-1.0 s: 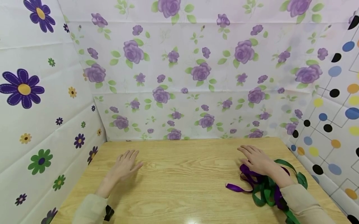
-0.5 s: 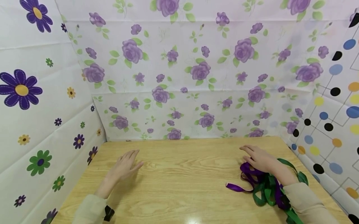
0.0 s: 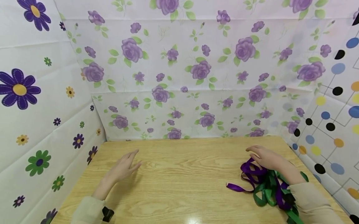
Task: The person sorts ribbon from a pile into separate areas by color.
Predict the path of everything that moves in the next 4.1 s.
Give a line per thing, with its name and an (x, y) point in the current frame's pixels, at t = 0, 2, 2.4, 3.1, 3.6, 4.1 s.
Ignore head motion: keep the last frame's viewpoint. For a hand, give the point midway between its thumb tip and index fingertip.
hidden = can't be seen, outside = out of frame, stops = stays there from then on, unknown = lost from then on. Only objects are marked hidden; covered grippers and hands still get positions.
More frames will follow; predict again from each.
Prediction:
bright green satin ribbon: (271, 194) hidden (277, 177) (266, 172) (251, 166) (233, 170)
left hand: (139, 154) (144, 160) (152, 161) (176, 162) (188, 154) (194, 148)

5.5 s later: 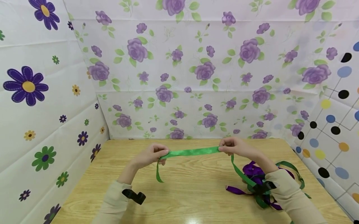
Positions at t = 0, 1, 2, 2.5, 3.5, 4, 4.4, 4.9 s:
bright green satin ribbon: (206, 151) (190, 151) (192, 152) (193, 153) stops
left hand: (166, 154) (140, 155) (134, 155) (134, 150) (133, 148) (133, 147) (134, 147) (137, 146)
right hand: (218, 149) (239, 146) (246, 145) (249, 148) (255, 150) (250, 147) (247, 145) (245, 141)

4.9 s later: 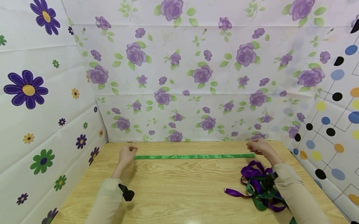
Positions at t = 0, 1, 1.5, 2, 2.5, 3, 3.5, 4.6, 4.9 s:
dark green satin ribbon: hidden hidden hidden hidden (260, 186) (247, 181) (231, 176) (198, 159) (194, 158)
left hand: (136, 148) (147, 151) (153, 154) (157, 157) (167, 162) (181, 167) (201, 161) (176, 161) (162, 162)
right hand: (242, 143) (243, 145) (242, 154) (244, 171) (248, 177) (234, 164) (215, 160) (214, 155) (219, 154)

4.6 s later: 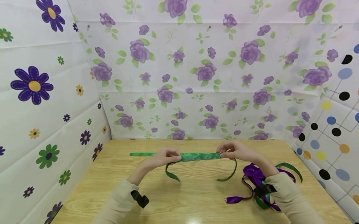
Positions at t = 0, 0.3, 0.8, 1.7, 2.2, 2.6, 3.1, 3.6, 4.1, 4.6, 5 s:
dark green satin ribbon: (201, 157) (196, 156) (191, 158) stops
left hand: (178, 159) (165, 159) (149, 164) (141, 158) (140, 158) (139, 157) (137, 157) (134, 155) (133, 154) (136, 151) (139, 152)
right hand: (216, 154) (221, 153) (229, 152) (235, 155) (239, 158) (241, 157) (243, 158) (246, 156) (245, 153) stops

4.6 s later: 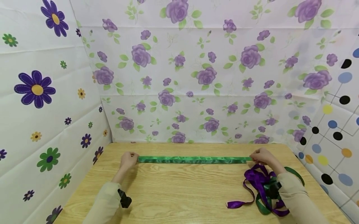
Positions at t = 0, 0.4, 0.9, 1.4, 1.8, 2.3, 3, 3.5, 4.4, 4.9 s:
dark green satin ribbon: hidden hidden hidden hidden (266, 194) (266, 194) (267, 197) (270, 198) (273, 176) (271, 195)
left hand: (137, 154) (139, 155) (141, 159) (141, 158) (144, 160) (147, 162) (147, 164) (147, 164) (168, 165) (178, 169)
right hand: (246, 156) (246, 156) (246, 160) (248, 163) (262, 176) (264, 187) (266, 194) (268, 189) (269, 170) (265, 173)

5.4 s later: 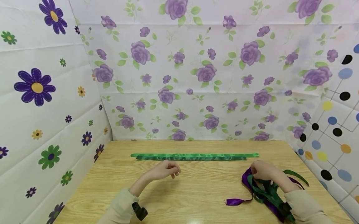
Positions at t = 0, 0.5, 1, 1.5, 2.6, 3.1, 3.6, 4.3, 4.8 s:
dark green satin ribbon: (265, 188) (225, 150) (213, 148) (198, 151) (190, 163) stops
left hand: (178, 169) (213, 145) (196, 162) (167, 156) (143, 161) (141, 161) (141, 161) (139, 161) (138, 156)
right hand: (249, 173) (223, 146) (216, 147) (225, 146) (233, 158) (235, 160) (239, 161) (240, 160) (247, 158)

